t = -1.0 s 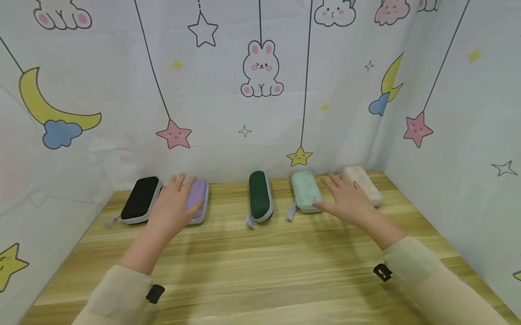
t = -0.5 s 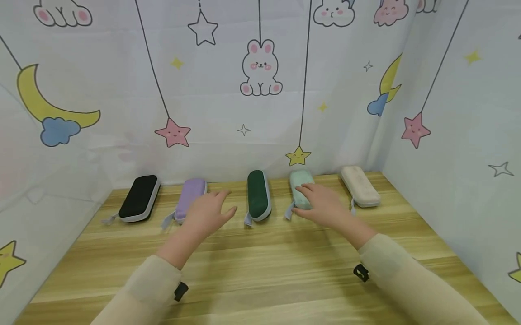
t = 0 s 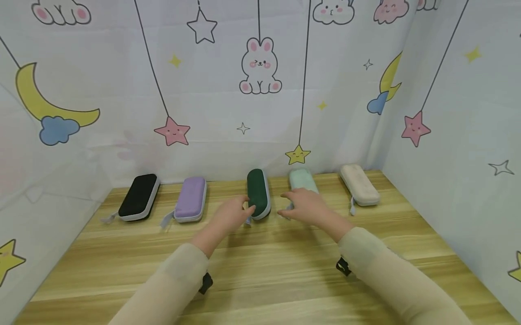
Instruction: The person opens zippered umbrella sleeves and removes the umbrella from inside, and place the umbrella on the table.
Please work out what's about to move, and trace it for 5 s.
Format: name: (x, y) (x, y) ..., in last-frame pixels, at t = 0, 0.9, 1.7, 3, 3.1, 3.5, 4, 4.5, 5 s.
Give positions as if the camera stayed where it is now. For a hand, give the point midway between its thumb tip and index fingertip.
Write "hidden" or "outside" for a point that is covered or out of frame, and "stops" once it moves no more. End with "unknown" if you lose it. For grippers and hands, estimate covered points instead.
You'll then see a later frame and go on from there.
dark green zippered umbrella case: (258, 193) (257, 192) (262, 204) (259, 222) (258, 222) (258, 226) (259, 230) (258, 228) (263, 222)
left hand: (249, 202) (255, 204) (245, 214) (232, 214) (231, 211) (229, 215) (228, 221) (226, 218) (220, 220)
right hand: (275, 203) (265, 209) (272, 205) (275, 215) (275, 217) (276, 219) stops

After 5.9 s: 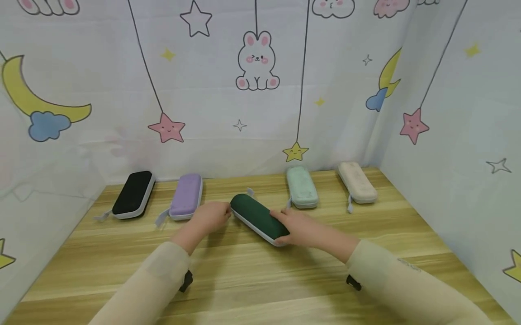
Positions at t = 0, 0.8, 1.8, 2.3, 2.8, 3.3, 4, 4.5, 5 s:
dark green zippered umbrella case: (259, 219) (253, 224) (249, 214) stops
left hand: (224, 214) (225, 213) (225, 228) (227, 242) (229, 245) (243, 246) (232, 212) (245, 201) (240, 200)
right hand: (267, 226) (257, 239) (245, 228) (244, 227) (242, 228) (244, 226) (244, 242) (245, 245) (253, 246)

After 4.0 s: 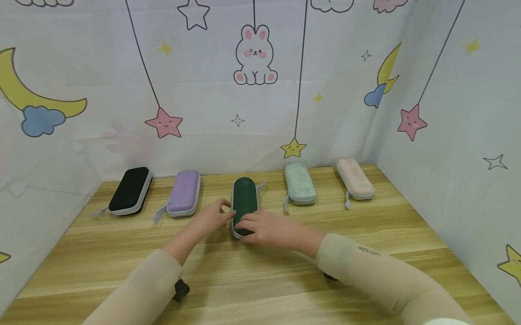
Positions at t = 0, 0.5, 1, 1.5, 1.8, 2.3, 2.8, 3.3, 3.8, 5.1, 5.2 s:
dark green zippered umbrella case: (245, 206) (247, 205) (246, 208) (244, 209) (242, 210) (241, 215) (241, 215) (241, 215) (244, 214) (256, 217) (258, 217)
left hand: (230, 208) (243, 197) (238, 197) (237, 197) (235, 200) (233, 205) (233, 206) (233, 205) (233, 201) (234, 216) (234, 220)
right hand: (242, 238) (243, 241) (251, 242) (246, 243) (250, 239) (259, 223) (257, 207) (255, 198) (242, 195) (249, 205) (249, 205)

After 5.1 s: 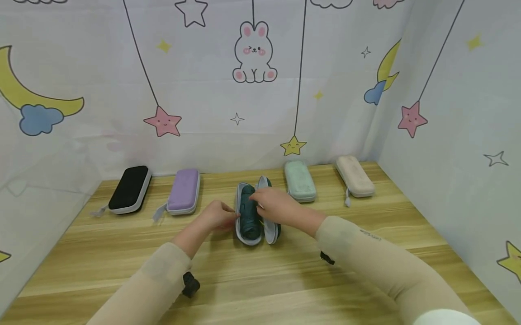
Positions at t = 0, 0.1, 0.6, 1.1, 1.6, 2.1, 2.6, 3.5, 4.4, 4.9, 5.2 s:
dark green zippered umbrella case: (256, 215) (259, 215) (258, 214) (257, 214) (246, 214) (236, 204) (238, 204) (236, 202) (236, 183) stops
dark teal folded umbrella: (249, 213) (249, 213) (249, 214) (248, 215) (246, 198) (264, 175) (265, 198) (261, 200) (257, 185) stops
left hand: (234, 214) (234, 218) (231, 224) (229, 226) (223, 221) (213, 218) (215, 216) (219, 213) (221, 194) stops
right hand: (249, 203) (249, 203) (241, 199) (240, 200) (240, 189) (258, 167) (260, 189) (255, 206) (252, 190) (256, 190) (270, 190)

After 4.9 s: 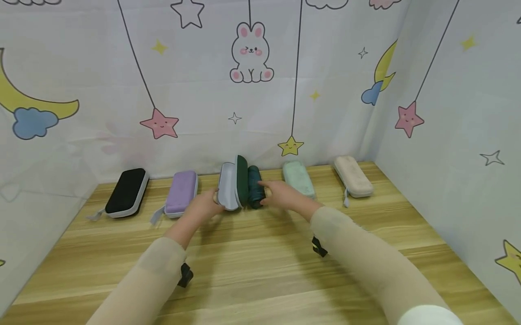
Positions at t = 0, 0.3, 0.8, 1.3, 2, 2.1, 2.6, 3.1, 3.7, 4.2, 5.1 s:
mint green zippered umbrella case: (298, 181) (298, 181) (297, 181) (297, 183) (298, 195) (297, 198) (294, 206) (295, 217) (295, 227) (298, 228) (303, 235)
left hand: (218, 196) (218, 194) (247, 201) (263, 212) (273, 223) (274, 224) (266, 224) (266, 230) (264, 230) (263, 231) (261, 236)
right hand: (255, 191) (268, 192) (294, 194) (292, 190) (288, 208) (287, 210) (284, 220) (281, 229) (282, 231) (301, 217) (308, 240)

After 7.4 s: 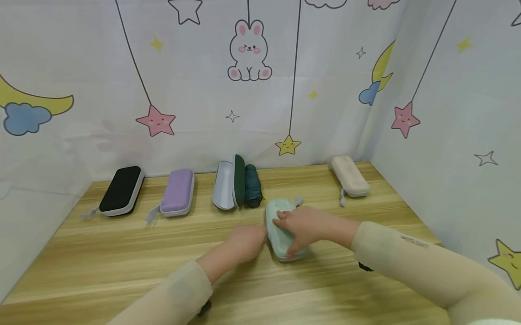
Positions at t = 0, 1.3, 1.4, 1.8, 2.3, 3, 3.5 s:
left hand: (257, 241) (260, 247) (258, 241) (260, 236) (262, 232) (260, 224) (260, 225)
right hand: (275, 236) (273, 245) (271, 251) (272, 256) (273, 258) (283, 258) (295, 256)

